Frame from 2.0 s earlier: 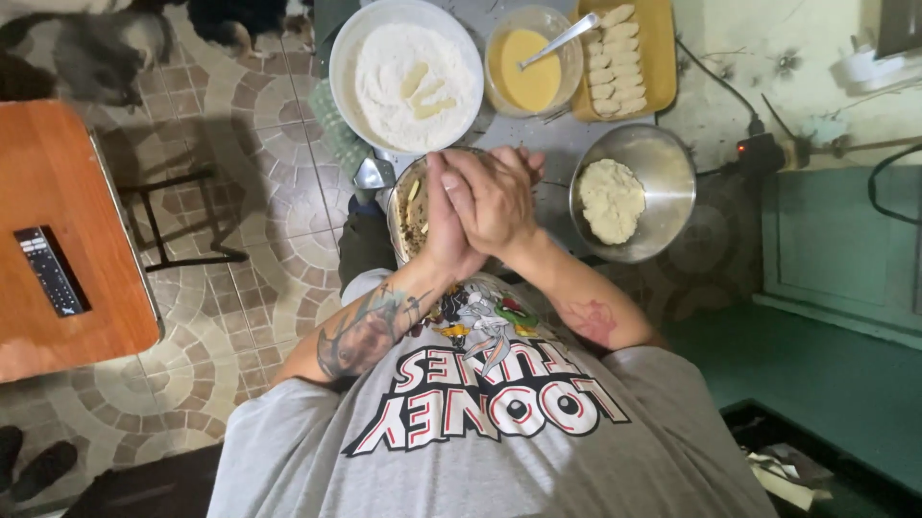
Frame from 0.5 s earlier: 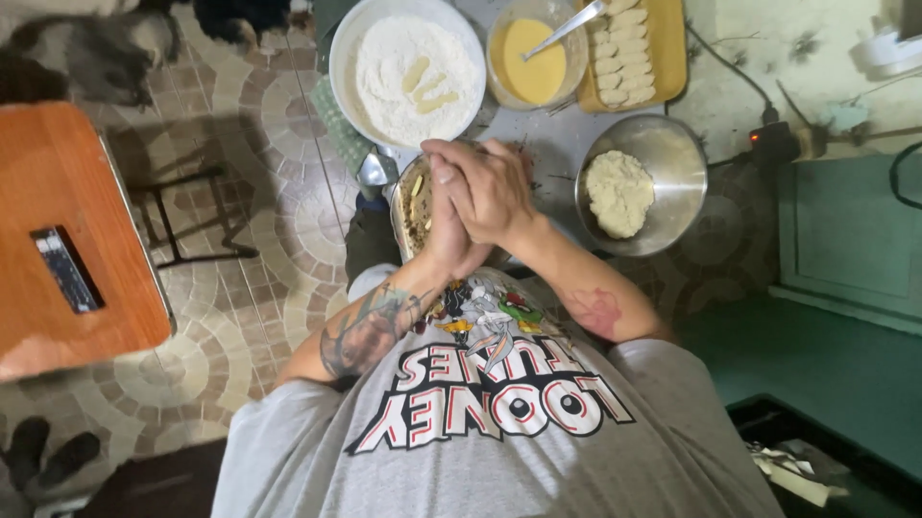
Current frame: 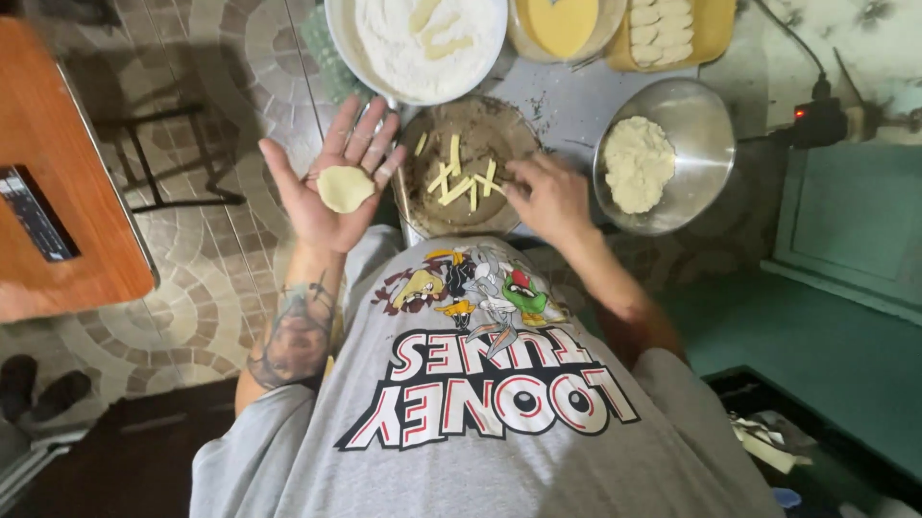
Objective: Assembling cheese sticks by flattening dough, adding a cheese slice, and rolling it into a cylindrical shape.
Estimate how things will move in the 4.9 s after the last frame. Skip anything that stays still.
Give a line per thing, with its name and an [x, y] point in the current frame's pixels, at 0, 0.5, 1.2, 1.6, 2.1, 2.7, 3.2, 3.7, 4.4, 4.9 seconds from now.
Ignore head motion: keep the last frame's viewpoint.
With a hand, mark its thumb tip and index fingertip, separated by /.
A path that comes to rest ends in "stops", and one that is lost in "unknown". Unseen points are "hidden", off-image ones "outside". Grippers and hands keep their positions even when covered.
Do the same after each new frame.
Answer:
small piece of pale dough: [344, 189] [397, 204] [441, 212] [453, 211] [478, 232] [479, 215] [484, 209] [479, 220] [492, 248] [500, 270]
thin yellow cheese strip: [488, 184] [493, 177] [450, 195] [462, 191] hidden hidden [493, 189] [481, 200] [502, 225] [511, 245]
left hand: [264, 147]/[363, 102] [325, 157]/[424, 123] [380, 141]/[501, 122] [380, 128]/[525, 112] [461, 116]/[656, 91] [382, 108]/[601, 47] [382, 150]/[584, 29] [369, 161]/[601, 39] [370, 170]/[606, 47] [368, 182]/[646, 74]
right hand: [507, 179]/[507, 163] [500, 198]/[501, 188] [461, 206]/[457, 191] [498, 230]/[507, 175] [479, 309]/[464, 214] [500, 303]/[488, 202] [495, 210]/[511, 167] [502, 213]/[501, 180] [500, 254]/[512, 203] [537, 279]/[576, 217]

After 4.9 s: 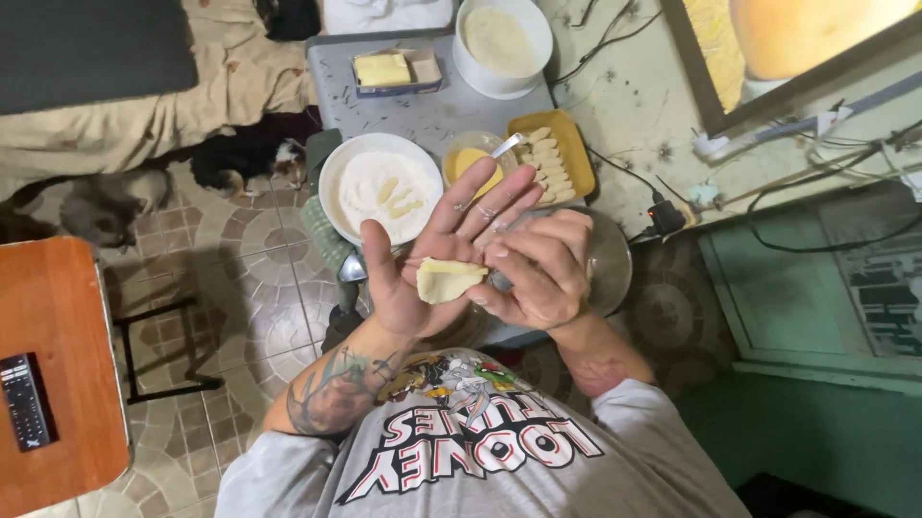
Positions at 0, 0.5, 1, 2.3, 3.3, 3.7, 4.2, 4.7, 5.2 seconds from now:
small piece of pale dough: [447, 281] [446, 283] [440, 283] [427, 263] stops
left hand: [368, 228]/[490, 168] [376, 226]/[501, 172] [372, 223]/[498, 168] [368, 198]/[478, 149] [369, 194]/[475, 150] [356, 195]/[463, 147] [353, 193]/[461, 142] [361, 199]/[472, 150] [359, 194]/[471, 145]
right hand: [473, 291]/[485, 248] [459, 292]/[458, 247] [458, 332]/[439, 260] [434, 256]/[431, 242] [442, 304]/[417, 242] [452, 260]/[449, 246] [457, 257]/[454, 243] [450, 260]/[442, 239] [440, 254]/[440, 240]

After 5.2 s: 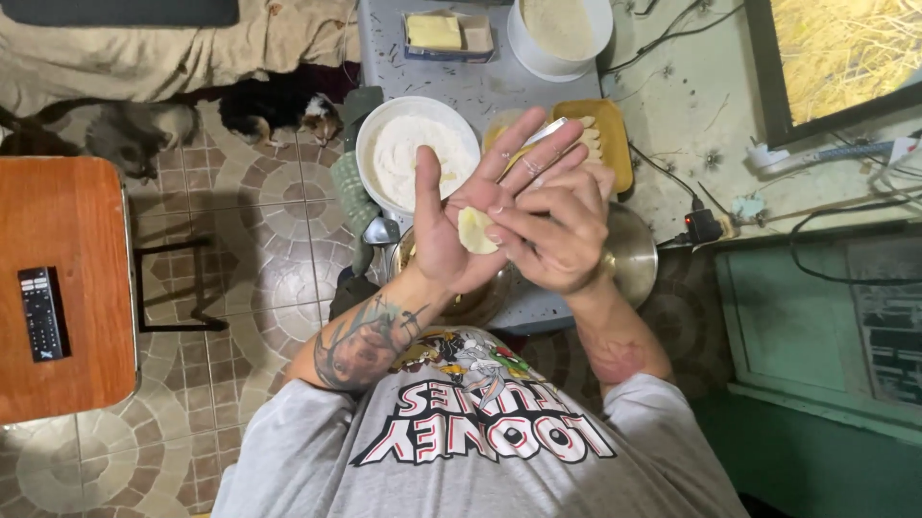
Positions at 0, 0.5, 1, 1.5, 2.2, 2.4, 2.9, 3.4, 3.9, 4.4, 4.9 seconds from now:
small piece of pale dough: [477, 230] [474, 229] [480, 232] [456, 218] [468, 218] [467, 218] [471, 211] [476, 204] [468, 197] [472, 206] [477, 215]
left hand: [421, 148]/[541, 114] [419, 152]/[534, 114] [414, 149]/[539, 113] [413, 146]/[516, 116] [407, 142]/[509, 113] [411, 141]/[513, 112] [411, 145]/[500, 116] [407, 149]/[502, 119] [415, 160]/[501, 130] [422, 164]/[507, 141] [415, 163]/[506, 144]
right hand: [491, 224]/[491, 209] [480, 222]/[482, 209] [518, 269]/[512, 191] [471, 327]/[455, 221] [512, 315]/[455, 197] [491, 311]/[474, 198] [463, 339]/[442, 226] [502, 287]/[487, 161] [451, 295]/[446, 199] [458, 312]/[460, 200] [506, 265]/[519, 177]

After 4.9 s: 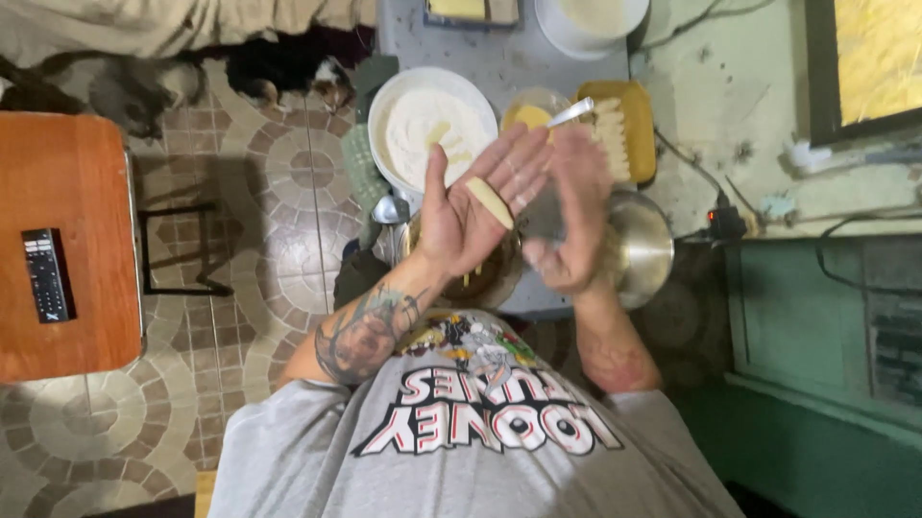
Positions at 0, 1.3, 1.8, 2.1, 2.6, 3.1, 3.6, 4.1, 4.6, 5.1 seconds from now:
small piece of pale dough: [490, 203] [494, 223] [494, 230] [496, 220] [494, 221] [506, 212] [511, 218] [516, 224] [522, 230] [505, 232]
left hand: [428, 144]/[526, 127] [507, 226]/[509, 204] [514, 238]/[514, 217] [510, 225]/[511, 204] [509, 227]/[508, 205] [506, 221]/[506, 204] [508, 225]/[517, 216] [511, 217]/[519, 204] [516, 235]/[528, 214] [508, 243]/[519, 195]
right hand: [518, 257]/[538, 164] [521, 222]/[521, 213] [518, 225]/[520, 221] [529, 219]/[528, 203] [521, 214]/[519, 209] [517, 217]/[517, 211] [516, 229]/[513, 222] [519, 230]/[517, 199] [535, 235]/[528, 204] [522, 232]/[524, 211]

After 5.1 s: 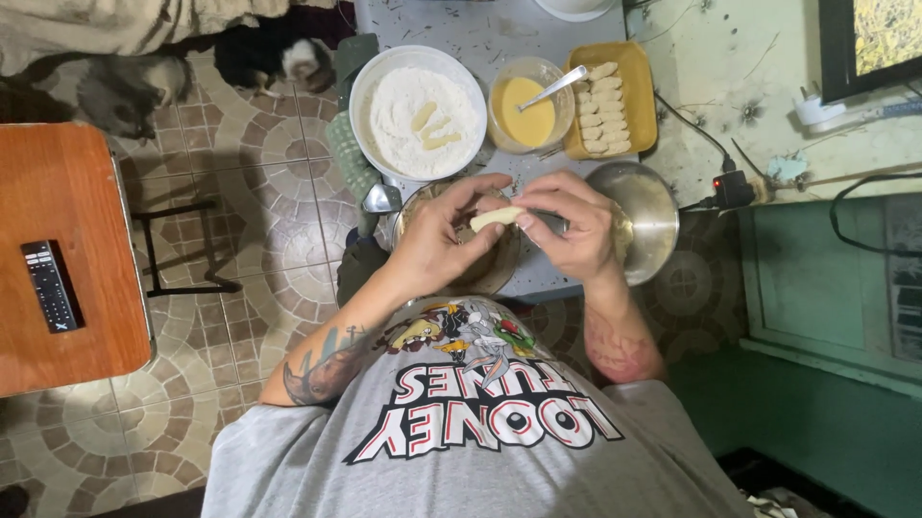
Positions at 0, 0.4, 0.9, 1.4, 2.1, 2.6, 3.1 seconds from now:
small piece of pale dough: [497, 219] [531, 209] [496, 231] [496, 225] [487, 230] [495, 244] [501, 240]
left hand: [501, 230]/[510, 178] [499, 241]/[500, 166] [510, 240]/[515, 213] [497, 232]/[499, 211] [503, 239]/[496, 201] [505, 256]/[495, 228] [502, 241]/[500, 224]
right hand: [516, 217]/[517, 194] [530, 219]/[528, 201] [506, 234]/[512, 217] [499, 231]/[506, 217] [512, 233]/[511, 211] [510, 253]/[507, 230] [513, 249]/[511, 226]

